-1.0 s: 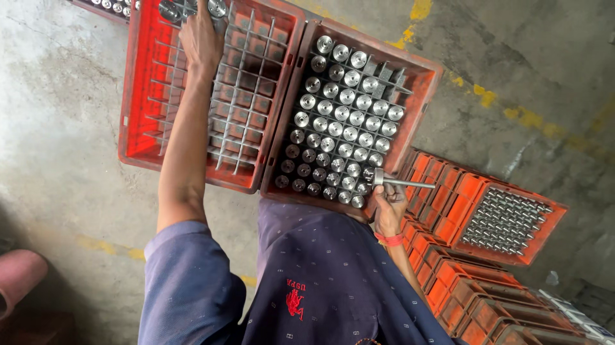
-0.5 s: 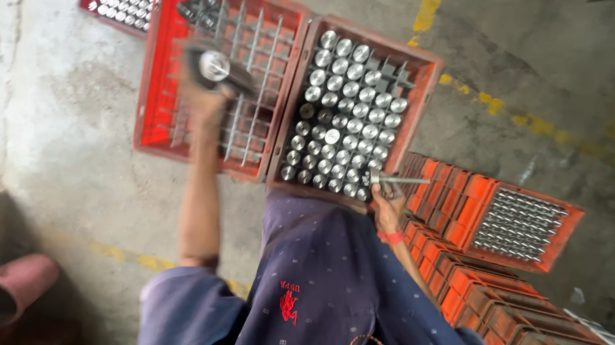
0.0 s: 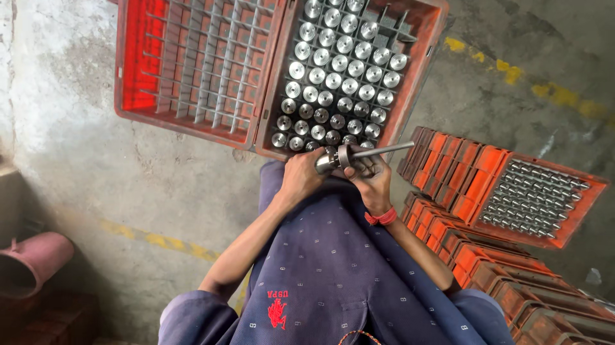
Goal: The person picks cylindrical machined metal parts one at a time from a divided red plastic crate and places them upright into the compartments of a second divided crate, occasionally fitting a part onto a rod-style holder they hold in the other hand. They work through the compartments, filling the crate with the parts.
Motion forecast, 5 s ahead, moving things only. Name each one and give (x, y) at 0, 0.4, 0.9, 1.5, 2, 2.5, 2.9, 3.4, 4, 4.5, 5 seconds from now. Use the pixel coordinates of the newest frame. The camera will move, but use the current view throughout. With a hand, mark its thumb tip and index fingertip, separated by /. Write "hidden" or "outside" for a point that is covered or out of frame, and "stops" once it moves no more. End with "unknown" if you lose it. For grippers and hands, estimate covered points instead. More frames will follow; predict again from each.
steel rod holder with round head: (357, 154) (352, 163) (400, 143) (399, 144) (393, 149) (358, 139) (357, 168) (412, 143) (396, 151) (401, 151) (398, 161)
machined steel cylinder: (325, 163) (327, 170) (367, 24) (369, 12) stops
machined steel cylinder: hidden hidden outside outside outside (294, 125) (331, 173) (343, 101) (344, 60) (386, 38) (386, 38)
left hand: (328, 170)/(324, 158) (328, 182)/(326, 165) (357, 42)/(362, 6) (240, 25)/(226, 9) outside (301, 125)/(304, 114) (327, 180)/(332, 163) (344, 112)/(339, 88) (312, 36)/(304, 19) (255, 23)/(287, 23) outside
right hand: (346, 170)/(353, 147) (342, 179)/(346, 157) (382, 150)/(391, 139) (383, 154)/(391, 138) (380, 158)/(388, 145) (346, 153)/(354, 133) (345, 184)/(351, 161) (393, 150)/(402, 138) (380, 158)/(390, 147) (385, 157)/(394, 146) (382, 166)/(389, 157)

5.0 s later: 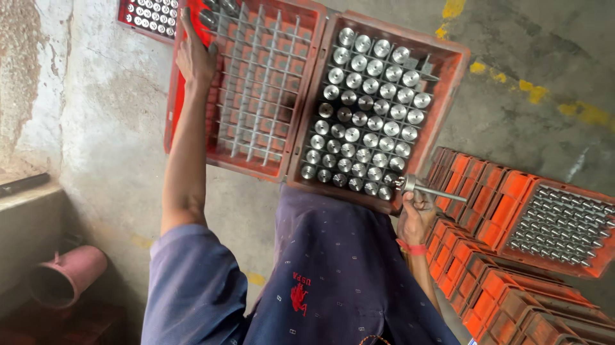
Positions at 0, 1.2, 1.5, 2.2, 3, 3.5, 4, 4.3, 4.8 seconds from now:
steel rod holder with round head: (422, 188) (374, 180) (379, 201) (428, 180) (420, 194) (402, 183) (372, 185) (377, 189) (435, 174)
machined steel cylinder: (208, 18) (340, 191) (351, 201) (410, 63) (419, 61) stops
machined steel cylinder: (229, 7) (229, 7) (229, 7) (229, 7) (228, 13) (229, 77) (344, 192) (352, 195) (410, 87)
left hand: (218, 36)/outside (342, 199)/(341, 181) (345, 207)/(347, 195) (401, 66)/(401, 44) (231, 13)/outside (264, 86)/(252, 76) (340, 197)/(341, 183) (343, 201)/(344, 185) (391, 98)/(389, 74)
right hand: (406, 193)/(413, 184) (361, 196)/(369, 173) (366, 215)/(373, 192) (413, 185)/(423, 175) (404, 198)/(415, 185) (385, 191)/(395, 176) (360, 200)/(367, 178) (370, 203)/(375, 184) (419, 177)/(428, 172)

